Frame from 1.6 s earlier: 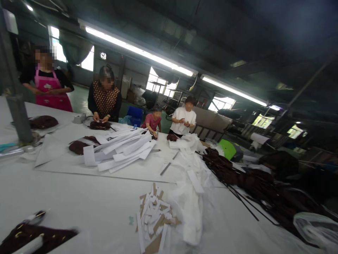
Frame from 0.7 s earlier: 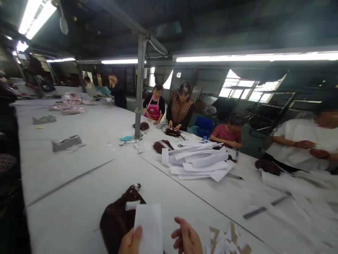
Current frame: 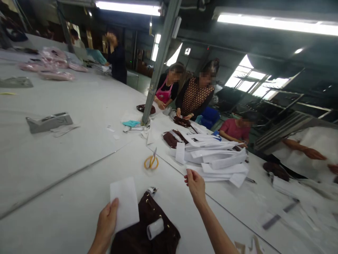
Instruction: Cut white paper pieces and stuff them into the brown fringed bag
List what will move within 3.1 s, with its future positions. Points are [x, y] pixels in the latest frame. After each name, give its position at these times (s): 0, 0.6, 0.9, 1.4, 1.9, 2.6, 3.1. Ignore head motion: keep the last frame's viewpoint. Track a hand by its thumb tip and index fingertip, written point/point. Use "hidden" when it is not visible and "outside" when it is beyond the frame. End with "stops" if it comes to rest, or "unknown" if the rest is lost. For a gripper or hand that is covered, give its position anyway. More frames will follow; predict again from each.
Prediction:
white paper sheet: [125, 203] [120, 194] [118, 188] outside outside hidden hidden
yellow-handled scissors: [152, 160] [146, 173] [165, 173] outside hidden hidden hidden
left hand: [118, 200]/[120, 203] [115, 190]/[116, 197] [114, 184]/[116, 189] outside outside unknown
right hand: [188, 171]/[185, 173] [148, 179]/[150, 179] [163, 180]/[164, 177] outside outside unknown

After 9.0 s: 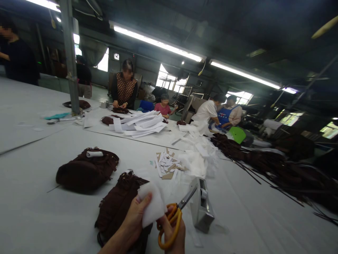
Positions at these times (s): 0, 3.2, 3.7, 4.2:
white paper sheet: [152, 202] [153, 195] [161, 196] [158, 198]
left hand: [152, 192]/[153, 191] [154, 193]/[149, 187] [160, 194]/[157, 190] [164, 200]/[156, 190]

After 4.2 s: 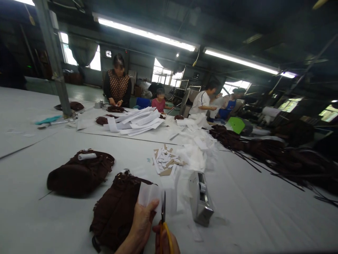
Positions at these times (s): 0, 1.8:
left hand: [159, 198]/[151, 188] [174, 209]/[174, 201]

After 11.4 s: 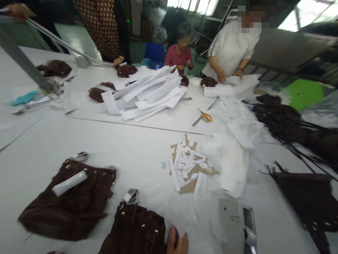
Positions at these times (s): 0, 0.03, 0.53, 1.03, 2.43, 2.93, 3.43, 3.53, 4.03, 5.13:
white paper sheet: [178, 220] [179, 224] [165, 222] hidden hidden hidden hidden hidden hidden hidden
brown fringed bag: [135, 231] [135, 231] [135, 231] [135, 231] outside [132, 248] [133, 241] [138, 246] [139, 250] [139, 248]
right hand: [169, 230]/[170, 224] [169, 231]/[170, 223] [167, 231]/[171, 223] outside/[170, 249] outside unknown

